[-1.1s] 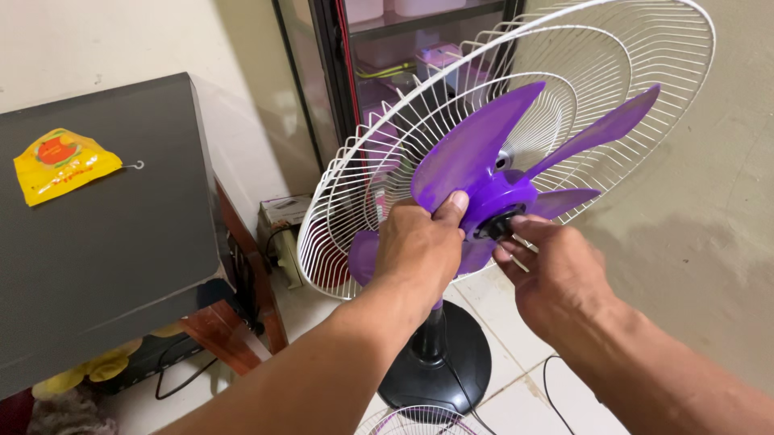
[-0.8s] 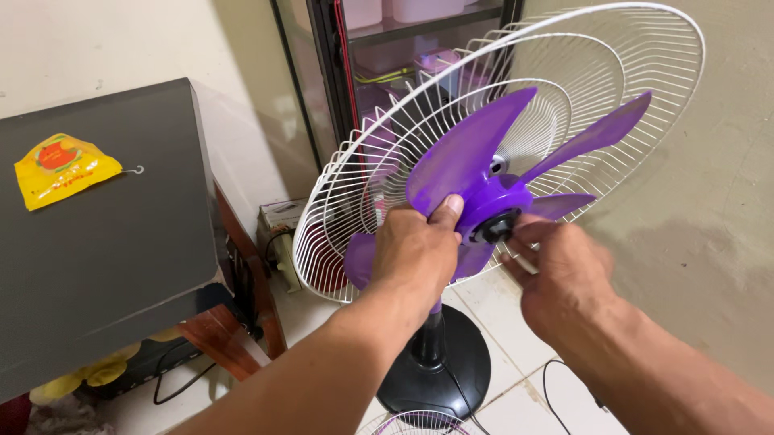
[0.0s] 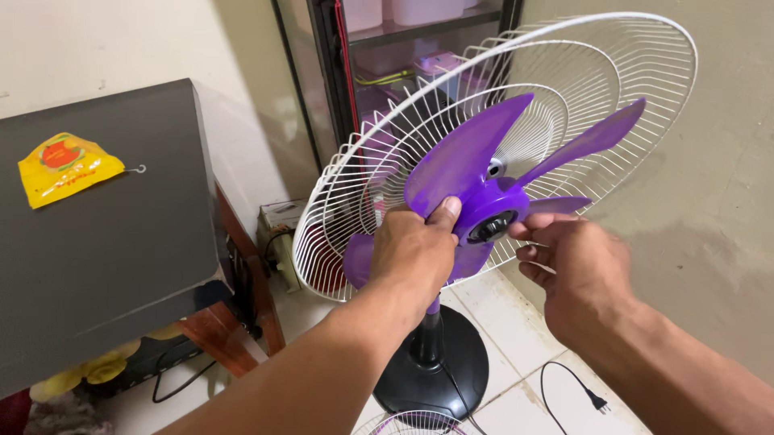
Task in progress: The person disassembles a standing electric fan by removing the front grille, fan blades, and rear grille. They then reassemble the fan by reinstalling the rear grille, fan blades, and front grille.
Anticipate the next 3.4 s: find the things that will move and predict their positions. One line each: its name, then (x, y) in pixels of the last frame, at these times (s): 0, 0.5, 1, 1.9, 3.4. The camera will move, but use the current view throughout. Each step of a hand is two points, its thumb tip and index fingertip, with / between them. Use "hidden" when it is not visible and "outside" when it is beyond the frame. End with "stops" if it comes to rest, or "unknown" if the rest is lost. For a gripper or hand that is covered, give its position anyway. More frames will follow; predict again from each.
black blade locking nut: (492, 227) (491, 232) (495, 232) (471, 280) hidden
white front fan grille with round center cap: (417, 425) (417, 425) (417, 425) (417, 425) outside
left hand: (455, 202)/(449, 242) (457, 203)/(442, 232) (451, 212)/(438, 229) outside outside
right hand: (541, 231)/(533, 224) (505, 228)/(510, 230) (493, 232)/(507, 236) outside outside

